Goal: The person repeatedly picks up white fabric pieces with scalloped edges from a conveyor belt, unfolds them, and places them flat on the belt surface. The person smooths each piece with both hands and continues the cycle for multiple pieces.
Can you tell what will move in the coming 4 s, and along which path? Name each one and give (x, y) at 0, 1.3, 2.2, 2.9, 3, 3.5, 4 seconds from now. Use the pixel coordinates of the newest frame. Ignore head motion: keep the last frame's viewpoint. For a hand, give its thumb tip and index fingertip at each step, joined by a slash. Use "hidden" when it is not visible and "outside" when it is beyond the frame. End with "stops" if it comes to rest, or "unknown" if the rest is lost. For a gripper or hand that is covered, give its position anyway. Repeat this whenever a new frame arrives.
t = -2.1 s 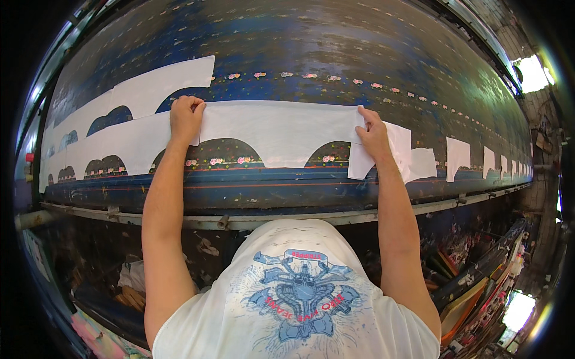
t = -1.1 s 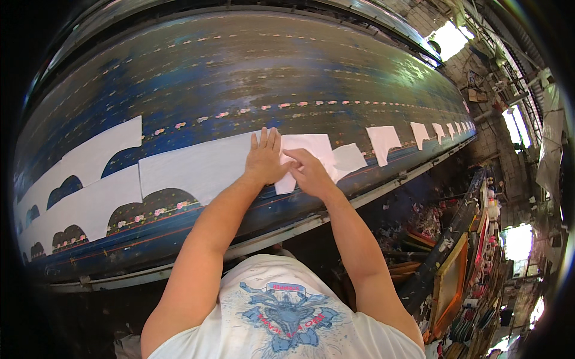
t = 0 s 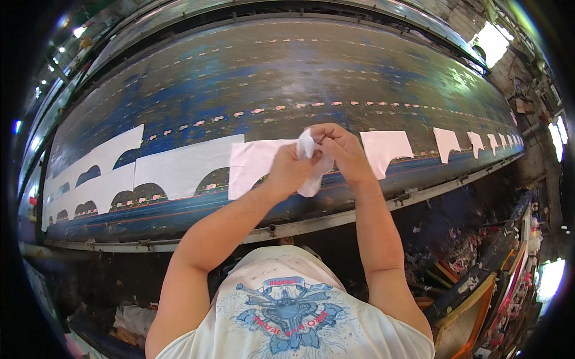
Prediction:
white scalloped fabric piece: (312, 162) (178, 146) (197, 130) (203, 125) (192, 124) stops
left hand: (319, 156)/(323, 156) (135, 143)/(137, 144) (150, 123)/(150, 126) (210, 139)/(201, 113) (230, 134)/(222, 109) (200, 123)/(183, 106) (158, 159)/(145, 141)
right hand: (320, 141)/(312, 135) (239, 111)/(236, 116) (262, 99)/(262, 108) (256, 112)/(257, 101) (251, 108)/(251, 95) (297, 130)/(297, 122) (279, 139)/(275, 131)

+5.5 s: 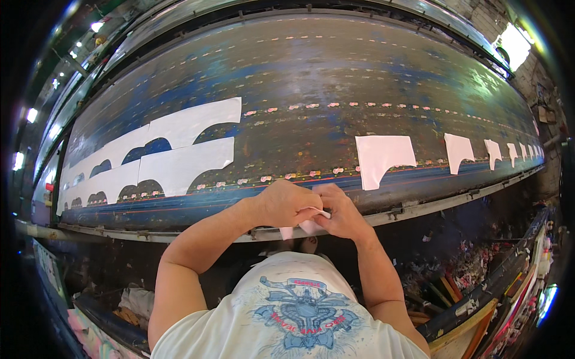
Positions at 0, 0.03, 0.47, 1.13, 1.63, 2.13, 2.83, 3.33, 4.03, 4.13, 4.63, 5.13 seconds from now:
white scalloped fabric piece: (304, 223) (305, 224) (358, 190) (363, 186) (418, 163) (416, 163) (435, 153) (427, 141) (294, 204) (293, 203) (294, 206) (276, 224)
left hand: (310, 216)/(312, 208) (312, 219)/(314, 209) (228, 167)/(220, 156) (345, 180)/(353, 168) (398, 164)/(400, 149) (409, 180)/(412, 164) (423, 155)/(429, 144) (369, 142)/(370, 135) (210, 190)/(209, 187) (210, 189)/(210, 187) (221, 214)/(219, 210) (187, 222)/(189, 221)
right hand: (317, 214)/(315, 199) (315, 217)/(314, 203) (363, 186)/(362, 180) (384, 183)/(378, 176) (443, 152)/(444, 142) (428, 144)/(428, 145) (444, 144)/(446, 143) (487, 143)/(489, 140) (391, 188)/(398, 183) (391, 184)/(398, 179) (392, 191)/(384, 187) (375, 189)/(374, 189)

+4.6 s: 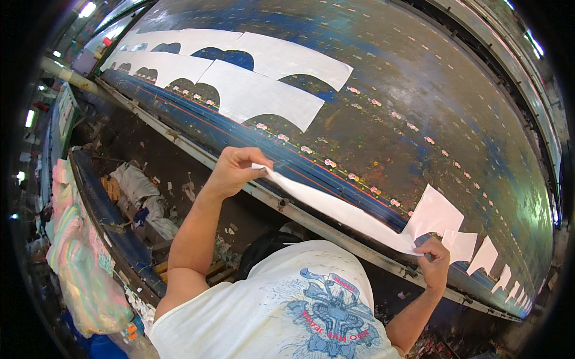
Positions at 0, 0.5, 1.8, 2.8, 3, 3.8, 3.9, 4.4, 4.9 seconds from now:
white scalloped fabric piece: (337, 209) (313, 214) (373, 164) (377, 162) (374, 156) (378, 159) stops
white scalloped fabric piece: (461, 246) (461, 246) (461, 246) (461, 246) (461, 246) (449, 247) (446, 245) (455, 248) (474, 260)
left hand: (267, 173)/(268, 169) (229, 160)/(232, 160) (315, 102)/(311, 102) (385, 193)/(390, 154) (410, 208)/(418, 172) (427, 210)/(436, 185) (434, 223)/(446, 199) (440, 259)/(452, 249) (455, 247)/(456, 244)
right hand: (420, 259)/(418, 250) (413, 250)/(412, 249) (433, 198)/(441, 183) (432, 194)/(437, 181) (433, 191)/(439, 177) (459, 249)/(464, 247) (464, 244)/(469, 243) (469, 235)/(469, 236) (494, 253)/(497, 255)

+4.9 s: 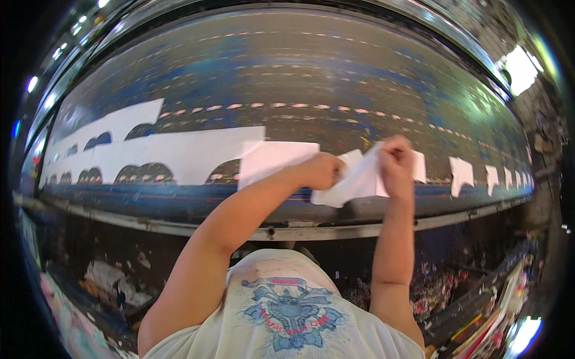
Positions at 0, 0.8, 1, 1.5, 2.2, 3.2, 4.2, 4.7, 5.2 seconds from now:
white scalloped fabric piece: (353, 178) (179, 170) (199, 168) (211, 134) (202, 111) (209, 110) (208, 106) stops
left hand: (335, 180)/(337, 176) (188, 169)/(189, 165) (158, 169)/(161, 160) (215, 198)/(220, 194) (166, 109)/(165, 112) (167, 102)/(168, 101) (266, 133)/(274, 108) (180, 115)/(175, 99) (245, 165)/(246, 134)
right hand: (378, 152)/(384, 152) (261, 115)/(276, 111) (281, 98)/(290, 98) (265, 78)/(277, 80) (278, 107)/(279, 95) (289, 108)/(290, 94) (295, 99)/(298, 89) (293, 100)/(292, 94) (306, 163)/(313, 157)

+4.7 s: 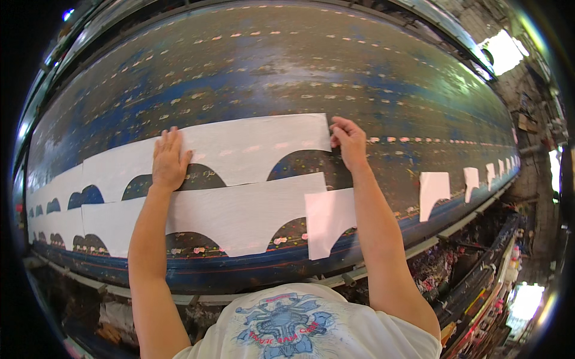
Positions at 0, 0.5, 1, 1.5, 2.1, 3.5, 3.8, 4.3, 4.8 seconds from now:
white scalloped fabric piece: (328, 218) (332, 227) (388, 244) (416, 241) (430, 247) (468, 195) (474, 199) (534, 230) (508, 245)
left hand: (190, 153)/(177, 131) (300, 215)/(295, 179) (305, 215)/(304, 183) (302, 209)/(294, 196) (391, 225)/(396, 212) (443, 209)/(445, 196) (446, 199)/(448, 187) (456, 195)/(458, 190) (456, 221)/(453, 217)
right hand: (336, 128)/(332, 120) (359, 201)/(365, 194) (389, 206)/(388, 202) (415, 216)/(413, 207) (413, 229)/(410, 226) (451, 173)/(450, 173) (456, 177)/(457, 177) (510, 196)/(514, 196) (496, 194)/(500, 196)

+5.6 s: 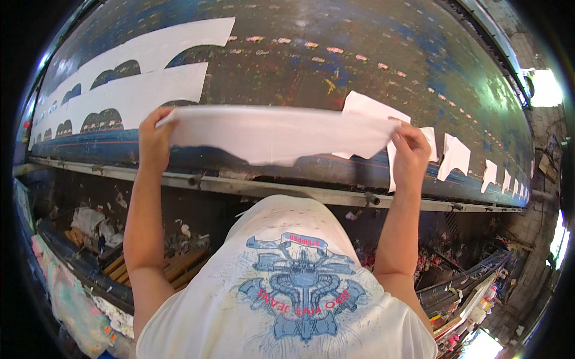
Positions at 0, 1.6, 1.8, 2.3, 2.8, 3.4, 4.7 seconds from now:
white scalloped fabric piece: (279, 133) (279, 109) (279, 103) (288, 96) (287, 96) (277, 86) (301, 96)
white scalloped fabric piece: (426, 145) (426, 145) (426, 145) (426, 145) (426, 145) (426, 145) (435, 164)
left hand: (175, 116)/(179, 112) (201, 83)/(198, 88) (209, 73)/(204, 76) (205, 66)/(202, 70) (205, 66)/(201, 60) (346, 132)/(349, 95) (405, 140)/(411, 136)
right hand: (393, 134)/(396, 129) (367, 114)/(371, 99) (371, 112)/(375, 97) (371, 104)/(375, 88) (368, 101)/(371, 88) (366, 96)/(367, 80) (436, 139)/(435, 143)

